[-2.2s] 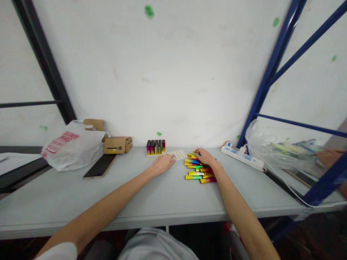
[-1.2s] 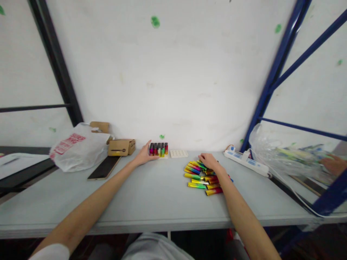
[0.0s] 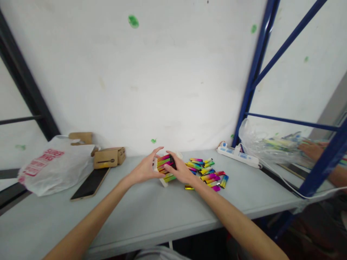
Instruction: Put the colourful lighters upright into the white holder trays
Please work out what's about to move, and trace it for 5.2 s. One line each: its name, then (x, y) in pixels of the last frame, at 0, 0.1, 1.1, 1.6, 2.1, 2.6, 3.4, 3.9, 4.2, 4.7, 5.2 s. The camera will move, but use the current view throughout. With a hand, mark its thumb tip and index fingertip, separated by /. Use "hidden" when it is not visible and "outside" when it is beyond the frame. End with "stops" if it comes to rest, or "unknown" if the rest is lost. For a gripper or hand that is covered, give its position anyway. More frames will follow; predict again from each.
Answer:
white holder tray: (161, 174) (161, 171) (173, 168) stops
batch of colourful lighters: (166, 168) (170, 168) (184, 167) (183, 168) (185, 168) (185, 169) (184, 170) (184, 171) (184, 168) (183, 170) (183, 171)
left hand: (164, 175)/(162, 148) (168, 174)/(164, 150) (181, 175)/(174, 162) stops
right hand: (163, 167)/(165, 152) (169, 165)/(169, 154) (188, 156)/(184, 160) (190, 156)/(190, 164) (189, 157)/(190, 164) (189, 156)/(191, 162) (179, 161)/(180, 166) (179, 160)/(178, 165) (183, 160)/(185, 165) (177, 165)/(177, 167) (181, 162)/(182, 167)

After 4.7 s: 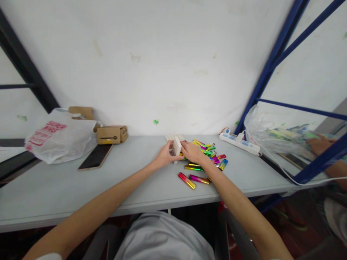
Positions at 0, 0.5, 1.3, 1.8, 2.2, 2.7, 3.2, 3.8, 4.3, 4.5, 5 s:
white holder tray: (177, 147) (175, 148) (176, 148) (178, 148) (176, 148) (176, 147) (177, 146) (177, 145) (176, 145) (175, 144) (162, 143)
left hand: (184, 158)/(178, 144) (183, 157)/(177, 144) (182, 158)/(177, 145) (184, 159)/(178, 144) (181, 158)/(176, 144) (182, 155)/(176, 144) (183, 154)/(176, 139) (184, 154)/(176, 137) (185, 154)/(177, 136) (183, 153)/(175, 138) (166, 145)/(162, 133)
right hand: (179, 146)/(179, 149) (182, 144)/(183, 149) (178, 149)/(180, 150) (178, 151)/(179, 152) (179, 150)/(180, 152) (178, 152)/(177, 151) (179, 148)/(178, 149) (179, 149)/(182, 152) (179, 147)/(183, 151) (182, 145)/(186, 150) (185, 142)/(186, 147)

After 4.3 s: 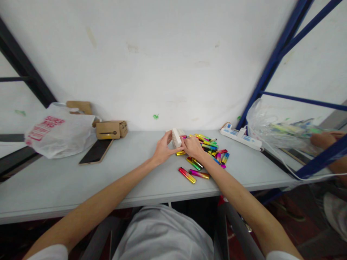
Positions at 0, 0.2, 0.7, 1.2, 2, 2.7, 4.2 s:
white holder tray: (174, 132) (174, 132) (174, 132) (174, 132) (176, 133) (151, 141) (161, 156)
white holder tray: (176, 139) (175, 139) (162, 138) (146, 134) stops
left hand: (185, 149)/(177, 131) (183, 148)/(175, 132) (166, 140)/(162, 128) (149, 137)/(141, 128) (170, 138)/(170, 137) (137, 151)/(137, 149) (154, 163)/(154, 151)
right hand: (179, 141)/(183, 146) (183, 140)/(187, 145) (185, 137)/(187, 141) (181, 141)/(180, 139) (183, 141)/(183, 138) (177, 142)/(176, 142) (186, 153)/(185, 145)

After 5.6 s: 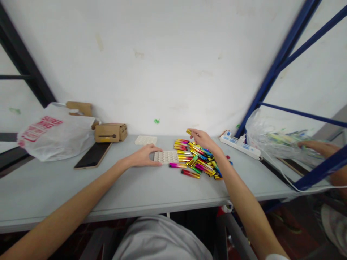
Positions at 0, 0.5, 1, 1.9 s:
green-gold metallic lighter: (191, 133) (179, 139) (175, 143) (167, 150)
right hand: (191, 132)/(188, 130) (172, 138)/(176, 145) unknown

